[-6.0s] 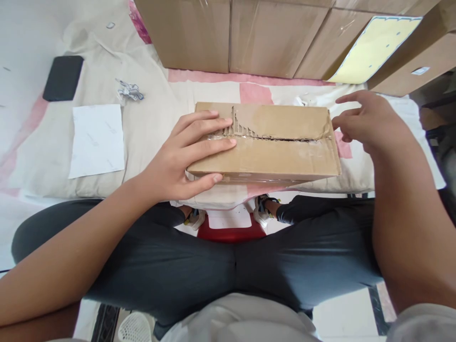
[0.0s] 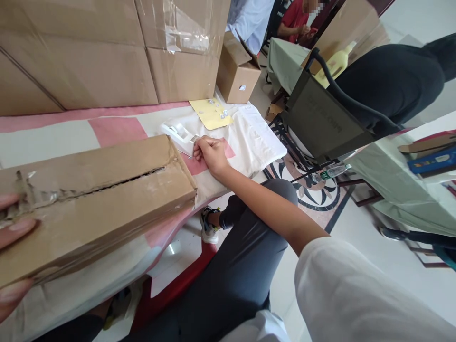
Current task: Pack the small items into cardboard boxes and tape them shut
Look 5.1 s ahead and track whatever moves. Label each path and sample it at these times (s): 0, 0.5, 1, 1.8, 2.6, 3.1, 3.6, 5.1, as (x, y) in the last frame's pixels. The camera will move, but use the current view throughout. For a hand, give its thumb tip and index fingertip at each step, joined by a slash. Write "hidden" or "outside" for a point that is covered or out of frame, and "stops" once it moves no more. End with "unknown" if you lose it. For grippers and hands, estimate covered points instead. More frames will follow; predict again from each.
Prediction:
strip of clear tape: (194, 142) (191, 141) (150, 148) outside (5, 338) (35, 340) (75, 315) hidden
right hand: (196, 140)/(197, 151) (193, 141)/(194, 153) (159, 130)/(198, 173) (50, 319)/outside (69, 301)/(51, 315) (82, 270)/(97, 268) (65, 293)/(87, 280) (92, 270)/(92, 266)

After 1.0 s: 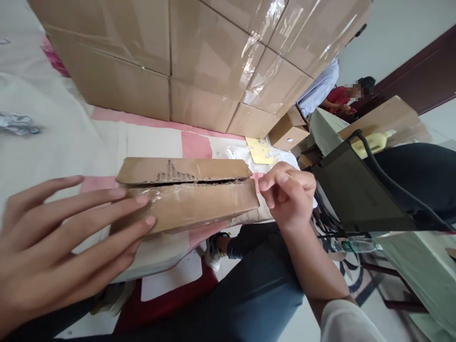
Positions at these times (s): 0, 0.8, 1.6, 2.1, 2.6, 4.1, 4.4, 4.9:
long brown cardboard box: (187, 196) (187, 196) (187, 196) (187, 196) (187, 196) (187, 196) (201, 190) (198, 194)
strip of clear tape: (256, 179) (148, 245) (145, 272) (158, 284) (173, 279) (155, 230) (160, 221) (160, 189)
right hand: (278, 174)/(280, 206) (173, 272)/(163, 292) (166, 265)/(156, 271) (180, 245)/(183, 248) (172, 258)/(171, 254) (190, 248)/(188, 245) (204, 218)/(206, 204) (196, 215)/(194, 176)

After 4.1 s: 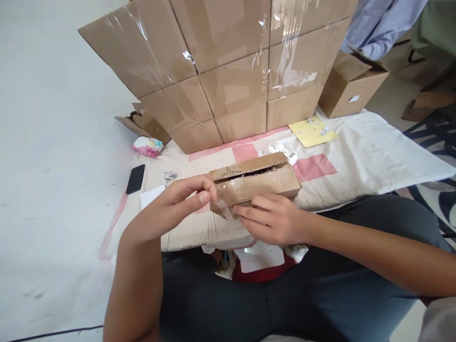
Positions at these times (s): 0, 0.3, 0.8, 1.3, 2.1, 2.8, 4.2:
long brown cardboard box: (254, 181) (250, 186) (252, 188) (254, 187) (252, 187) (251, 187) (247, 189)
strip of clear tape: (224, 208) (221, 201) (221, 190) (221, 188) (215, 186) (215, 189) (224, 189)
left hand: (213, 192)/(211, 206) (222, 182)/(222, 206) (225, 173)/(214, 194) (225, 169)/(217, 189) (217, 178)/(211, 182) (215, 191)/(210, 188) (224, 194)/(223, 182)
right hand: (248, 222)/(247, 221) (253, 204)/(252, 194) (250, 203)/(242, 178) stops

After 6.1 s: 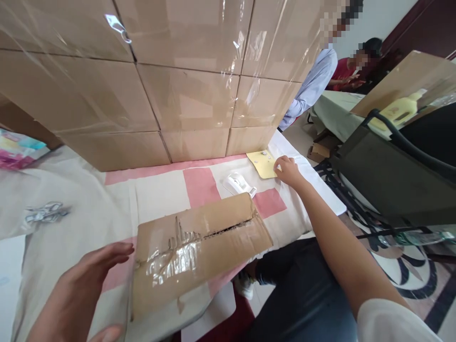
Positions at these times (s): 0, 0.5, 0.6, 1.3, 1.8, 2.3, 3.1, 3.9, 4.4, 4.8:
small white sticker label: (278, 167) (277, 169) (274, 171) outside outside outside outside outside outside outside

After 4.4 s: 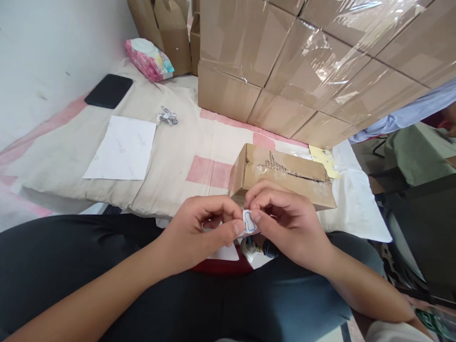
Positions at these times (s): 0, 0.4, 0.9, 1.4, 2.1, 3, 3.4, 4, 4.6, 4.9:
small white sticker label: (249, 221) (245, 208) (244, 212) (239, 220) (239, 224) (239, 216) stops
left hand: (245, 223)/(237, 233) (240, 212)/(235, 222) (237, 206)/(236, 220) (236, 214)/(232, 226) (243, 221)/(230, 228) (231, 212)/(230, 222) (233, 214)/(232, 220) (229, 212)/(228, 220) stops
right hand: (248, 213)/(256, 225) (249, 211)/(252, 208) (250, 213)/(252, 218) (246, 223)/(245, 224) (245, 224)/(239, 222) (246, 216)/(244, 202) (243, 213)/(243, 214) (244, 213)/(244, 219) (246, 217)/(246, 222) (246, 217)/(248, 225)

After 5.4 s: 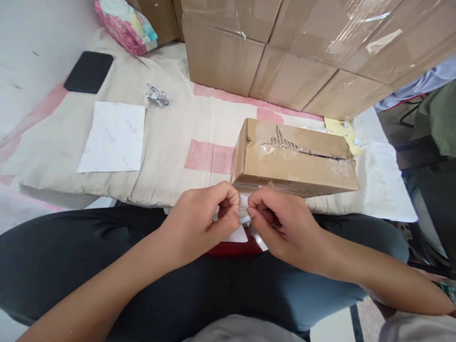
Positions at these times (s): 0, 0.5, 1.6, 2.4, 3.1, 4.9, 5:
small white sticker label: (244, 208) (247, 204) (264, 215) (281, 204) (294, 219) hidden hidden
left hand: (229, 210)/(230, 215) (220, 196)/(221, 203) (266, 224)/(256, 221) (255, 207)/(252, 216) (263, 212)/(259, 219) (338, 149)/(333, 141) (339, 148)/(334, 141)
right hand: (254, 212)/(259, 220) (257, 212)/(264, 218) (269, 218)/(270, 229) (286, 207)/(290, 218) (302, 220)/(294, 227) (281, 233)/(275, 233) (281, 234)/(274, 232)

